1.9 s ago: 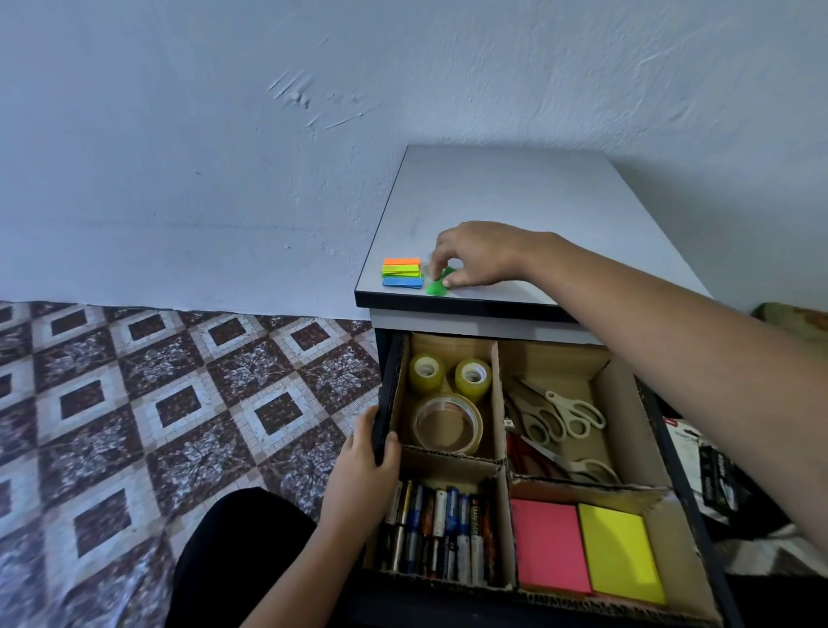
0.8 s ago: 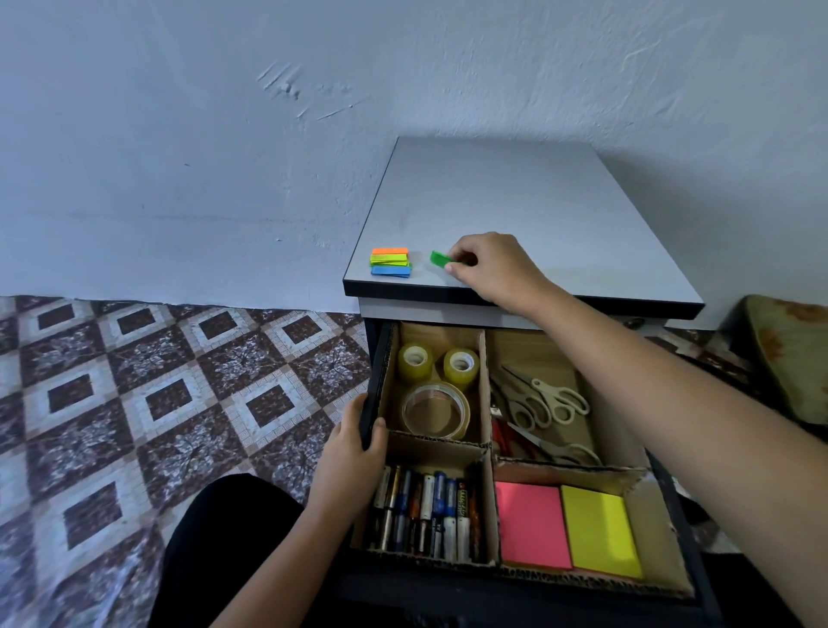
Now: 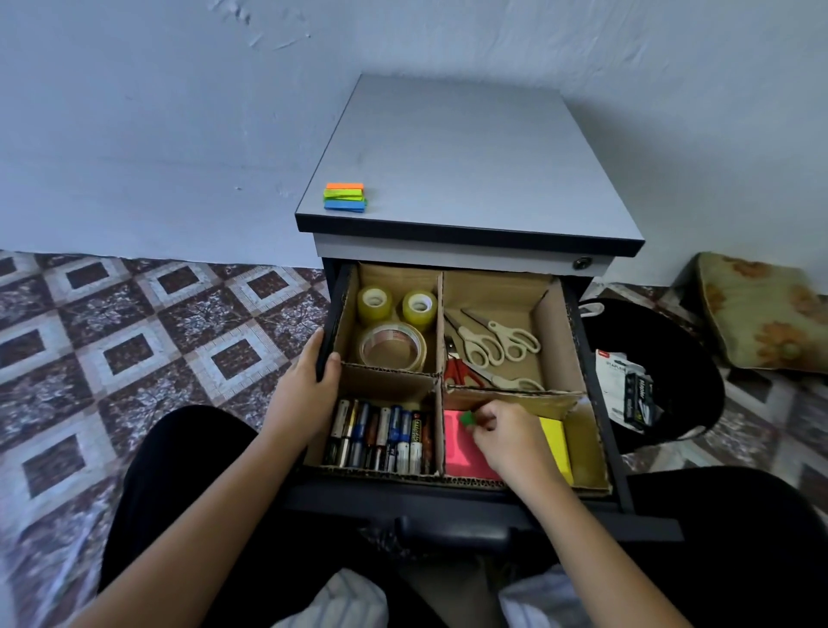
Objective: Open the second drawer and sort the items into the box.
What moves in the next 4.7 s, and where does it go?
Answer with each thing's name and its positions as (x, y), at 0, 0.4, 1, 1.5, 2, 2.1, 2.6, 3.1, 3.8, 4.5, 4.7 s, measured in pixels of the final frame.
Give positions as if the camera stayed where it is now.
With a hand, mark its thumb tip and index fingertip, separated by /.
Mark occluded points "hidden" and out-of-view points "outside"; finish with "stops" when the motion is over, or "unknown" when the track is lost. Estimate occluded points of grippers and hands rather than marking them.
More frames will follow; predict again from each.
green sticky tabs: (467, 418) (460, 422) (457, 436) stops
blue sticky tabs: (344, 205) (344, 205) (344, 205) (344, 205) (344, 205) (339, 206) (343, 211) (345, 212) (380, 213) (480, 429) (476, 430)
right hand: (470, 419)/(467, 415) (467, 420)/(471, 428) (468, 425)/(464, 429) (416, 281)/(412, 278) (346, 205)/(342, 190) (346, 206)/(344, 194) (344, 216)/(343, 198) (349, 210)/(350, 198) (390, 211)/(385, 208) (490, 422)/(486, 416) (481, 419)/(480, 418)

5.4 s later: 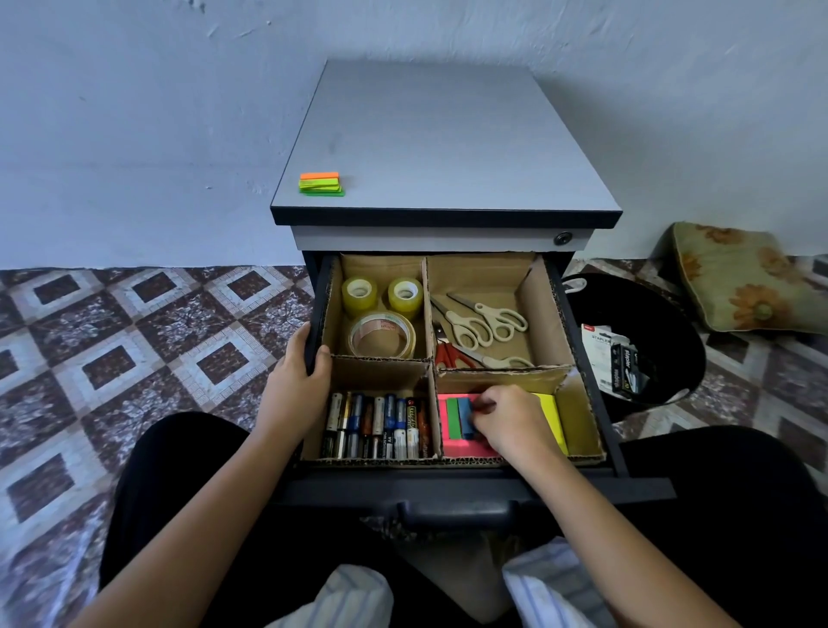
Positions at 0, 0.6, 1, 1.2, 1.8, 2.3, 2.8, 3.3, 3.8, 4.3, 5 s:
yellow sticky tabs: (320, 184) (320, 184) (320, 184) (320, 184) (320, 184) (317, 188) (314, 191) (317, 194) (315, 197) (327, 199) (323, 198)
left hand: (325, 345)/(307, 320) (324, 346)/(307, 321) (324, 345)/(306, 320) (326, 347)/(308, 322) (328, 346)/(308, 321) (328, 344)/(309, 319) (326, 343)/(307, 318) (326, 344)/(309, 317) (324, 327)/(309, 308) (308, 205)/(306, 213) (306, 202)/(305, 214)
right hand: (474, 408)/(467, 406) (467, 410)/(462, 386) (463, 424)/(456, 395) (461, 406)/(458, 380) (335, 194)/(328, 183) (328, 186)/(323, 175) (322, 185)/(326, 187) (327, 185)/(330, 182) (323, 187)/(324, 182) (342, 181)/(322, 180) (323, 191)/(332, 193)

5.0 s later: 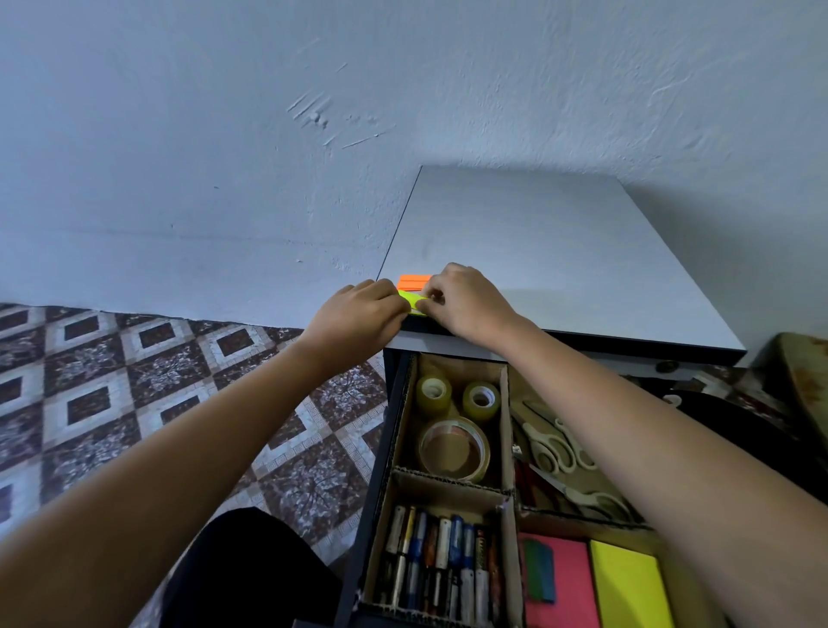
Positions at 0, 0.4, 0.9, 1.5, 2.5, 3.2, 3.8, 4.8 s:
left hand: (400, 312)/(395, 319) (400, 296)/(405, 291) (409, 297)/(414, 292) (407, 301)/(415, 290) (407, 295)/(416, 290) (411, 300)/(416, 291) (413, 293)/(422, 291) (418, 305)/(417, 306)
right hand: (416, 299)/(422, 299) (423, 303)/(423, 297) (427, 299)/(424, 292) (441, 294)/(434, 291) (436, 299)/(431, 293) (436, 298)/(432, 290) (441, 300)/(434, 291) (432, 295)/(430, 291)

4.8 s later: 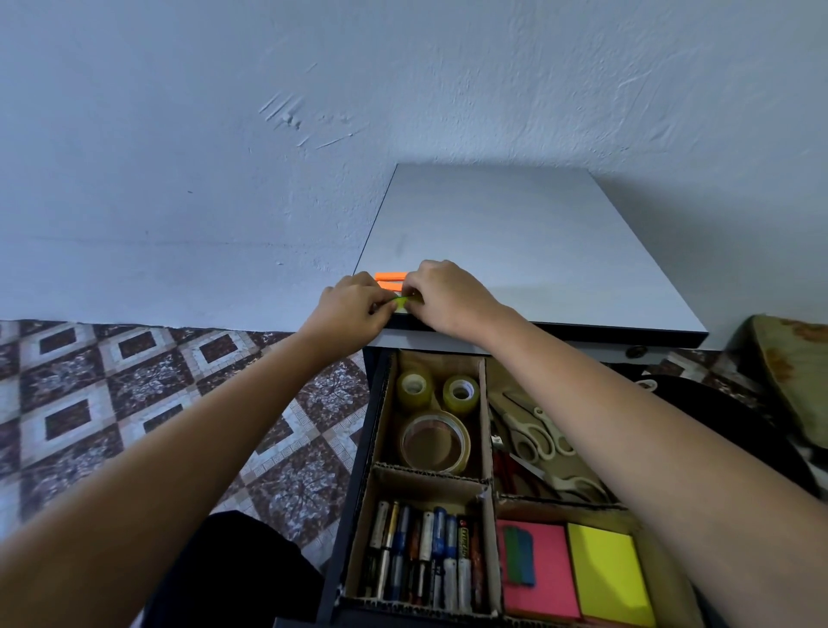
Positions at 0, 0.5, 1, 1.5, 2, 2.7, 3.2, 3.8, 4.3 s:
yellow sticky tabs: (401, 303) (466, 330) (541, 516) (542, 546) (537, 552) (539, 559) stops
left hand: (392, 302)/(392, 303) (375, 360)/(369, 319) (390, 445)/(368, 408) (389, 449)/(368, 411) (389, 449)/(368, 411) (390, 449)/(370, 410) (389, 446)/(367, 407) stops
right hand: (405, 291)/(404, 288) (473, 335)/(467, 333) (540, 518)/(544, 512) (549, 549)/(550, 551) (552, 546)/(548, 566) (494, 396)/(485, 373) (402, 275)/(401, 270) (403, 274)/(404, 266) (396, 281)/(396, 274)

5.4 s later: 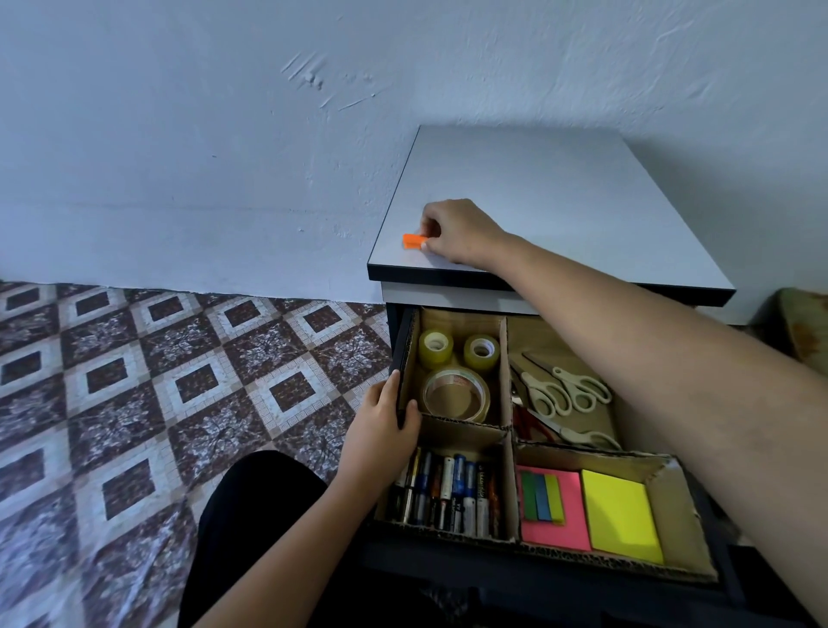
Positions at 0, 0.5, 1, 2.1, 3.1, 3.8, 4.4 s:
orange sticky tabs: (414, 241) (417, 244) (553, 371) (562, 495) (562, 486) (569, 495) (568, 499)
right hand: (426, 240)/(424, 232) (428, 244)/(427, 243) (555, 379)/(553, 373) (569, 491)/(569, 498) (544, 479)/(567, 476) (553, 518)/(544, 451) (550, 513)/(543, 456)

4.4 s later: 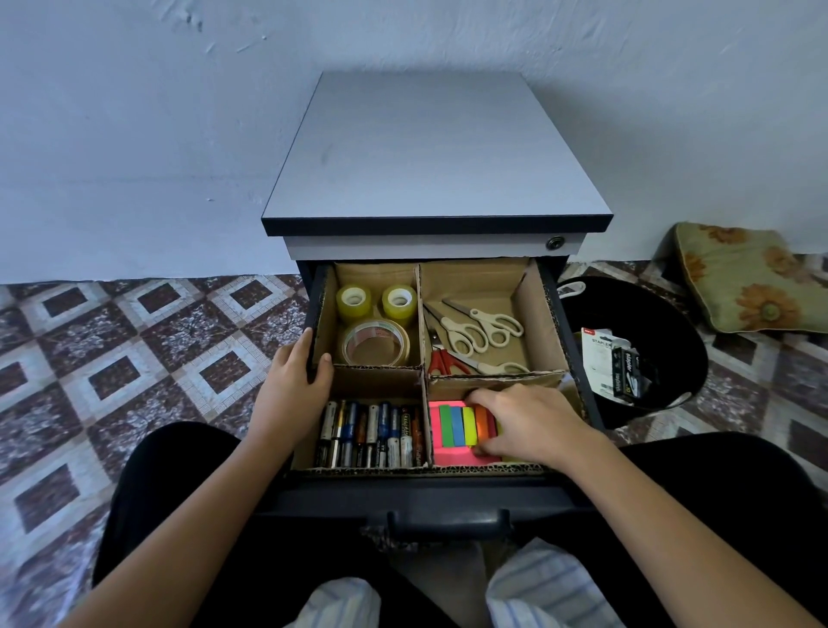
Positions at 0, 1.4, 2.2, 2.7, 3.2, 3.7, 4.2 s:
right hand: (465, 438)/(458, 390) (442, 439)/(447, 405) (428, 437)/(435, 401) (473, 441)/(465, 385) (480, 435)/(476, 389) (489, 422)/(481, 428) (506, 408)/(503, 413)

